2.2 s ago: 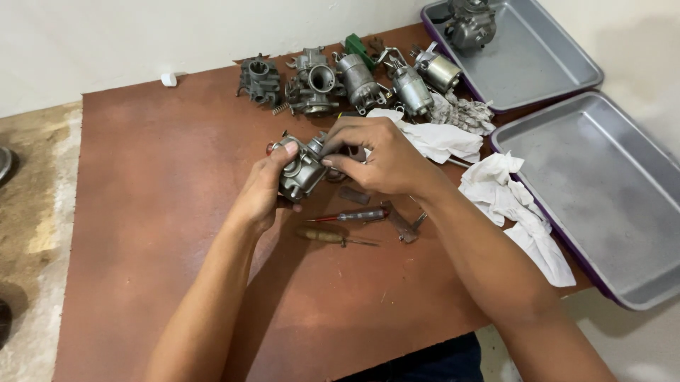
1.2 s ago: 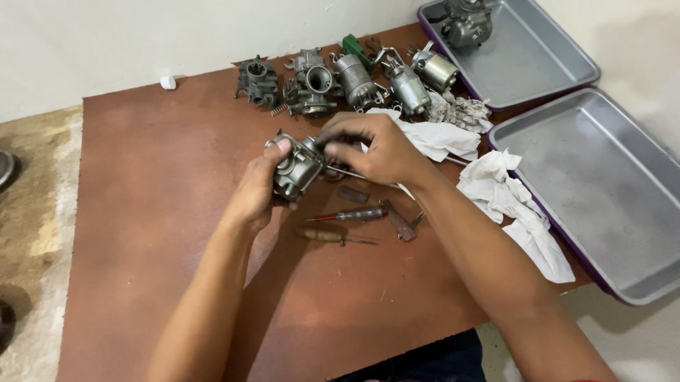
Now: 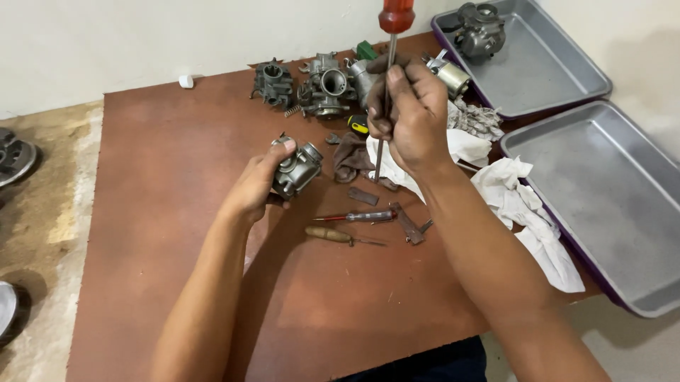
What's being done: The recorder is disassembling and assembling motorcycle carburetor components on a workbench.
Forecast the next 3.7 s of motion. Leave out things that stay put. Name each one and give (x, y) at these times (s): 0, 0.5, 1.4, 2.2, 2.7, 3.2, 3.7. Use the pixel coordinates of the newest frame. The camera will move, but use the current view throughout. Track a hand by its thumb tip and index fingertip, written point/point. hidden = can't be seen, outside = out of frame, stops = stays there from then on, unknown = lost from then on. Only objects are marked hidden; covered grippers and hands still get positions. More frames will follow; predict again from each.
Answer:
large red and black screwdriver: (392, 51) (380, 42) (343, 36) (321, 51) (300, 47) (338, 32) (354, 17)
right hand: (392, 70)/(373, 76) (379, 59)/(360, 59) (345, 53)/(326, 65) (310, 68)/(304, 71) (296, 75)/(286, 71) (294, 54)/outside outside

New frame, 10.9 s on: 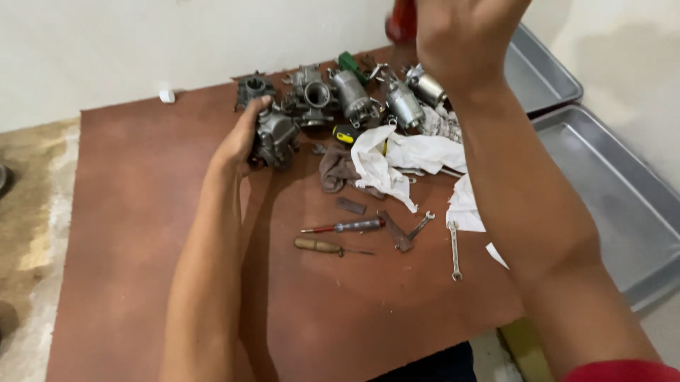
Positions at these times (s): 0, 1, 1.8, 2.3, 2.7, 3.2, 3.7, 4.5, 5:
large red and black screwdriver: (402, 23) (360, 191) stops
left hand: (266, 98)/(286, 119) (267, 99)/(289, 119) (271, 100)/(291, 122) (272, 98)/(292, 121) (261, 95)/(289, 122) (264, 96)/(295, 124) (235, 99)/(295, 125) (258, 100)/(289, 117) (264, 102)/(293, 118)
right hand: outside/(405, 29) (349, 251)/(340, 247) (387, 238)/(364, 231) (375, 239)/(371, 231) (375, 215)/(373, 203) (300, 129)/(297, 121) (293, 113)/(291, 106) (298, 106)/(296, 99) (298, 134)/(290, 126)

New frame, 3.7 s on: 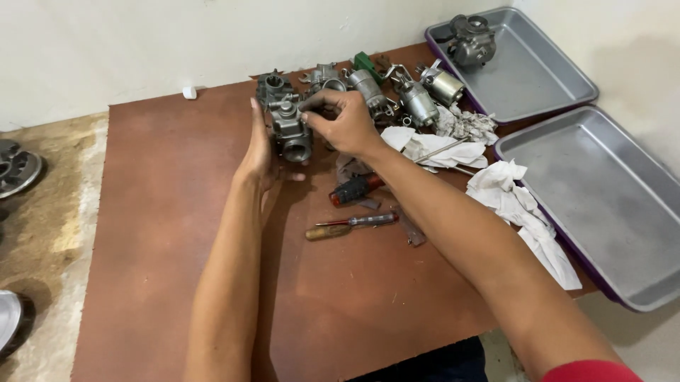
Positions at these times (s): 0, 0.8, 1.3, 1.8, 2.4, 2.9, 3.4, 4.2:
silver carburetor with float bowl: (290, 132) (295, 131) (294, 131) (301, 130) (301, 128) (294, 132) (310, 131) (312, 136)
large red and black screwdriver: (365, 186) (365, 186) (365, 186) (365, 186) (363, 175) (467, 54) (420, 41) (341, 18)
left hand: (249, 102)/(304, 128) (270, 103)/(299, 120) (276, 105)/(303, 121) (276, 105)/(297, 121) (278, 103)/(300, 121) (270, 101)/(302, 122) (291, 103)/(311, 118) (294, 104)/(315, 119)
right hand: (304, 116)/(301, 109) (308, 109)/(306, 103) (307, 136)/(300, 128) (334, 158)/(321, 146) (362, 195)/(346, 172) (515, 9)/outside unknown

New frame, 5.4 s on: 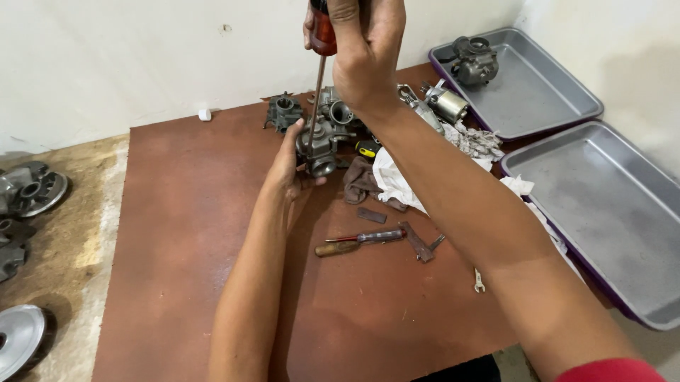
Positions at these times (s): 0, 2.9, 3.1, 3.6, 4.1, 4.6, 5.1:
silver carburetor with float bowl: (318, 150) (312, 147) (315, 150) (313, 144) (312, 140) stops
large red and black screwdriver: (324, 45) hidden hidden (290, 43) (274, 17) outside outside
left hand: (301, 120)/(321, 133) (291, 121)/(317, 136) (294, 121)/(319, 136) (293, 117)/(317, 131) (289, 114)/(317, 128) stops

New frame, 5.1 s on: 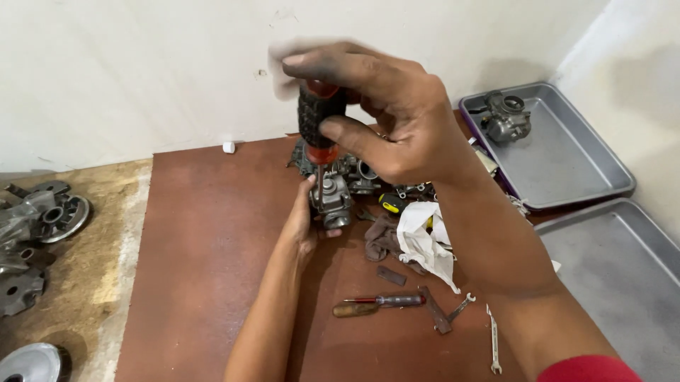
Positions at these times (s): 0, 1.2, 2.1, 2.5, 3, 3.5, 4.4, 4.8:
silver carburetor with float bowl: (333, 202) (337, 206) (334, 210) (323, 213) (326, 217) stops
large red and black screwdriver: (321, 138) (344, 134) (361, 130) (465, 116) (424, 117) (418, 118) (375, 112) (364, 116)
left hand: (312, 177)/(339, 189) (317, 181)/(343, 191) (315, 185)/(339, 196) (304, 190)/(325, 201) (305, 191)/(329, 201) (310, 191)/(330, 205) (314, 190)/(336, 201) (313, 190)/(334, 197)
right hand: (323, 132)/(306, 70) (301, 158)/(301, 80) (355, 140)/(402, 52) (514, 103)/(575, 31) (446, 106)/(487, 29) (437, 110)/(467, 33) (381, 101)/(394, 33) (326, 131)/(352, 67)

